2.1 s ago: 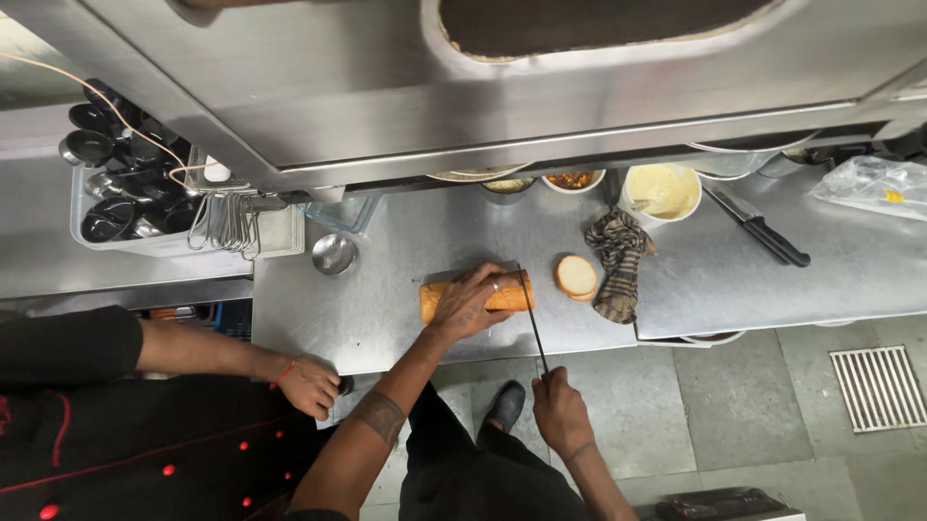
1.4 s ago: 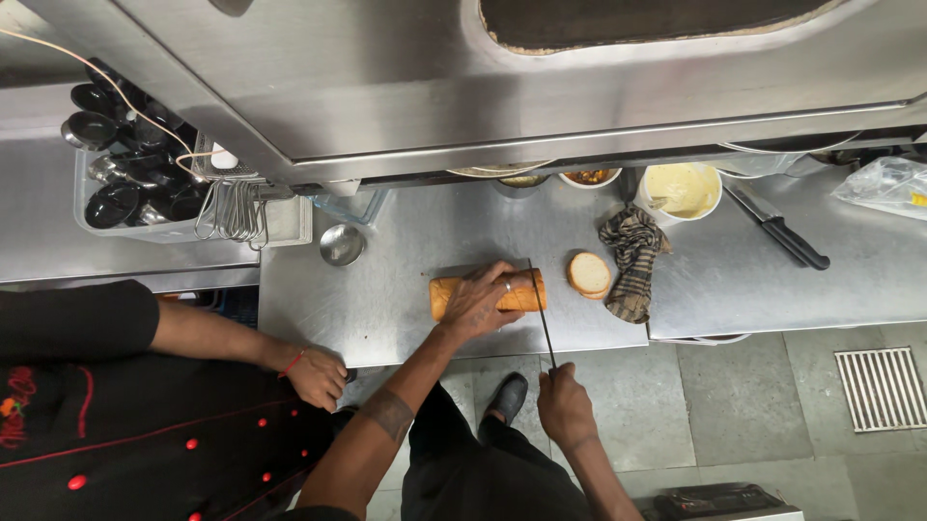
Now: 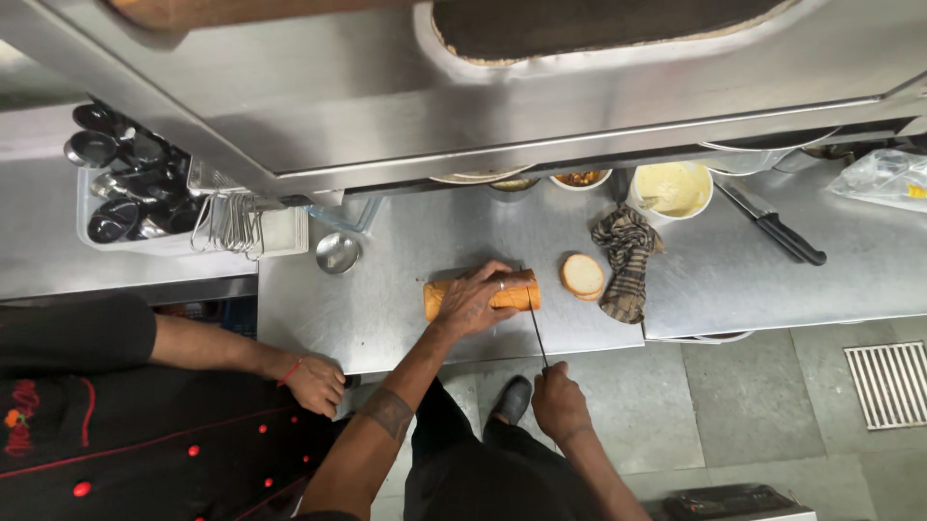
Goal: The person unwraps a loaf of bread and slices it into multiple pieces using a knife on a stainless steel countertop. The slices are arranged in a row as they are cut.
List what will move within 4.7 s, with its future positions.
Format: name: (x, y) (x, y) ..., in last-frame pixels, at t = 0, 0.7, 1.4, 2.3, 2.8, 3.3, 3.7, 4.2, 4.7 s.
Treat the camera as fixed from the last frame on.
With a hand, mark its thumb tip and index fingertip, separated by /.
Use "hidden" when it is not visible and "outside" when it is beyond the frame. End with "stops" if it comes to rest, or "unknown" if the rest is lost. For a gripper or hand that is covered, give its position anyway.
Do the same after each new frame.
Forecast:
long black-handled bread knife: (540, 342) (528, 314) (533, 329) (536, 338) (524, 297) (530, 318) (527, 310) (537, 332) (528, 300)
right hand: (539, 370)/(562, 362) (530, 356)/(545, 356) (530, 374)/(542, 373) (538, 383)/(553, 385) (523, 334)/(539, 334) (531, 357)/(547, 359) (529, 346)/(545, 343) (539, 372)/(553, 370) (525, 340)/(531, 340)

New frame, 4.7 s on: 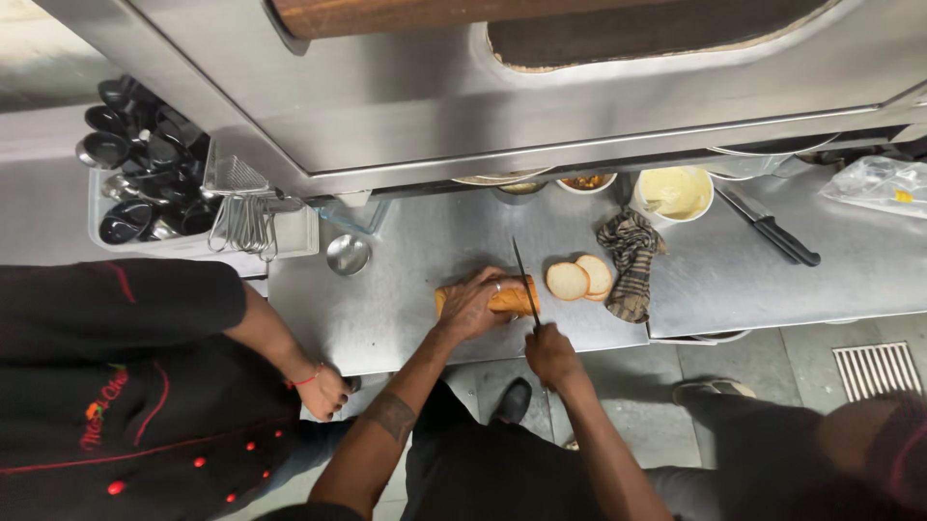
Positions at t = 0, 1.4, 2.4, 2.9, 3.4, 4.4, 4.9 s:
long black-handled bread knife: (532, 301) (528, 306) (524, 306) (532, 339) (529, 342) (551, 319) (537, 337)
left hand: (514, 318)/(518, 286) (509, 323)/(516, 279) (506, 325)/(520, 276) (508, 323)/(522, 278) (507, 324)/(522, 279) (497, 329)/(510, 281) (496, 327)/(507, 281)
right hand: (530, 341)/(535, 341) (525, 337)/(540, 335) (523, 337)/(537, 336) (531, 374)/(545, 371) (530, 379)/(539, 375) (549, 355)/(557, 364) (541, 376)/(555, 379)

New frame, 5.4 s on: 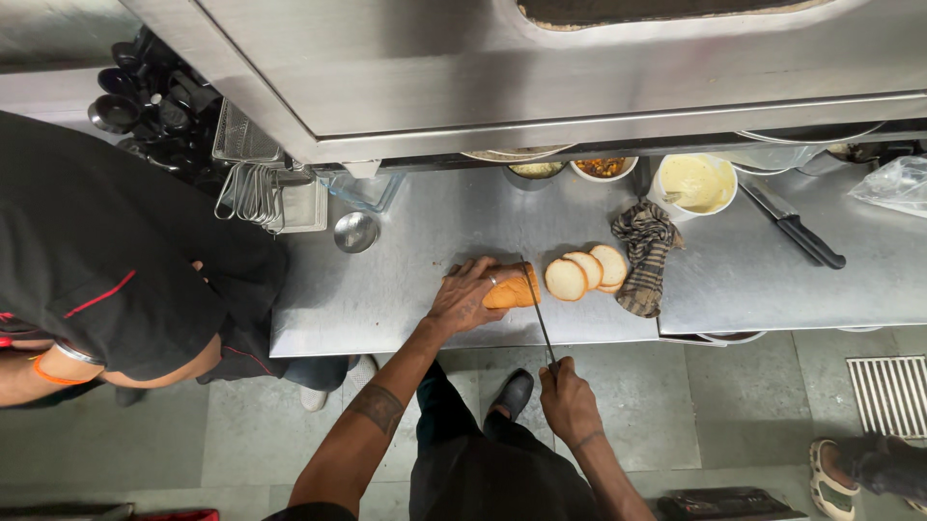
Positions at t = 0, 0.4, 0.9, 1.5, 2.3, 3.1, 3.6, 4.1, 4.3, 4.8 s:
long black-handled bread knife: (543, 329) (543, 327) (530, 288) (532, 295) (528, 283) (525, 284) (532, 308) (525, 289) (532, 312) (528, 309)
right hand: (544, 369)/(557, 375) (544, 371)/(557, 377) (530, 319)/(544, 320) (532, 326)/(547, 329) (524, 308)/(538, 309) (528, 310)/(536, 317) (531, 341)/(546, 339) (525, 319)/(534, 318) (533, 347)/(547, 345) (529, 342)/(545, 341)

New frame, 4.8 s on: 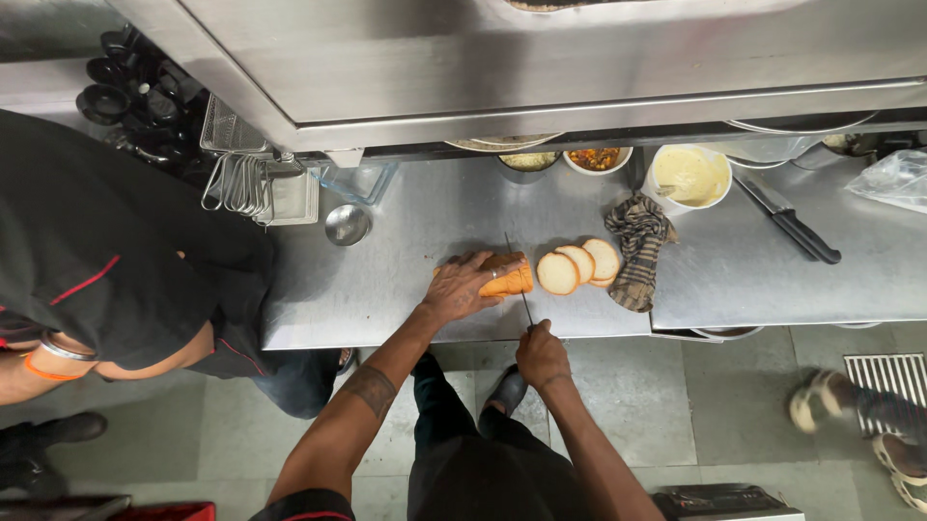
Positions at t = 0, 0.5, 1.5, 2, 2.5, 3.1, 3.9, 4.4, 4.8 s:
long black-handled bread knife: (524, 300) (523, 297) (525, 317) (555, 305) (529, 317) (529, 315) (524, 305) (525, 309) (517, 273)
right hand: (525, 333)/(541, 331) (524, 334)/(542, 328) (523, 354)/(535, 351) (552, 340)/(559, 350) (531, 359)/(545, 360) (529, 358)/(542, 362) (524, 345)/(541, 343) (525, 350)/(532, 351) (517, 307)/(527, 312)

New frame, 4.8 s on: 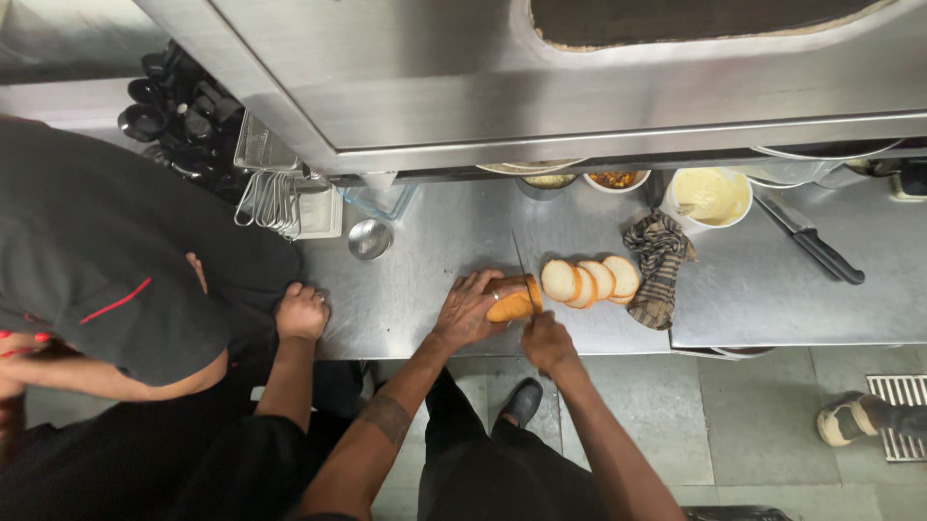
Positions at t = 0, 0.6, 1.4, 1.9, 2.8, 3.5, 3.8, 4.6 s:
long black-handled bread knife: (530, 294) (530, 303) (538, 331) (531, 312) (534, 340) (552, 321) (550, 329) (541, 329)
left hand: (503, 328)/(522, 288) (503, 328)/(522, 285) (503, 329)/(528, 285) (502, 329)/(528, 285) (503, 328)/(526, 283) (506, 321)/(510, 284) (504, 306)/(513, 281) (510, 316)/(513, 280)
right hand: (531, 327)/(540, 333) (530, 331)/(542, 332) (538, 363)/(553, 361) (531, 346)/(544, 346) (534, 372)/(546, 367) (553, 362)/(560, 376) (548, 368)/(560, 373) (542, 370)/(557, 373)

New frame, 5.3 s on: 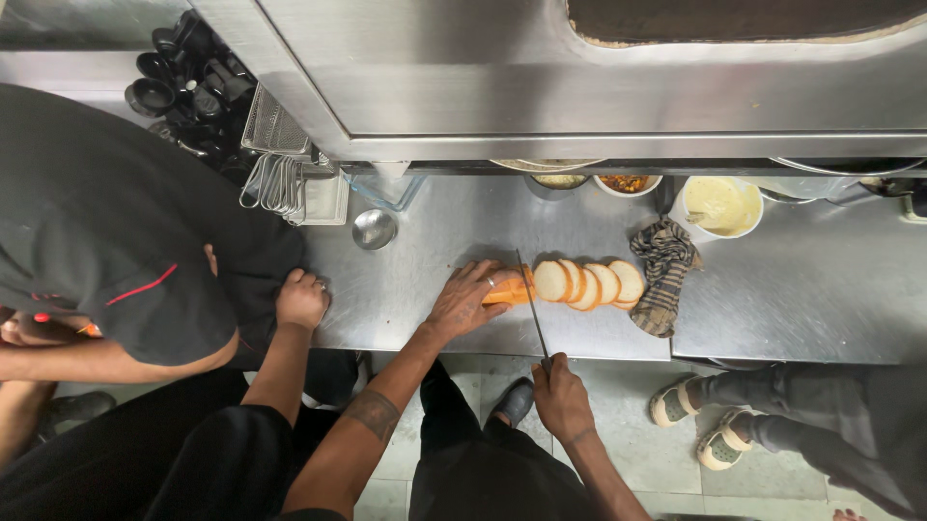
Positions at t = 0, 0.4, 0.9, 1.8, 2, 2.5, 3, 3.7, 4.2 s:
long black-handled bread knife: (537, 324) (540, 326) (529, 301) (531, 306) (526, 293) (526, 296) (533, 324) (528, 304) (522, 306)
right hand: (536, 366)/(551, 372) (537, 367)/(552, 372) (526, 334)/(543, 335) (527, 336)/(540, 337) (522, 320)/(534, 320) (525, 322)/(539, 326) (530, 354)/(545, 362) (524, 333)/(540, 336) (521, 334)/(538, 331)

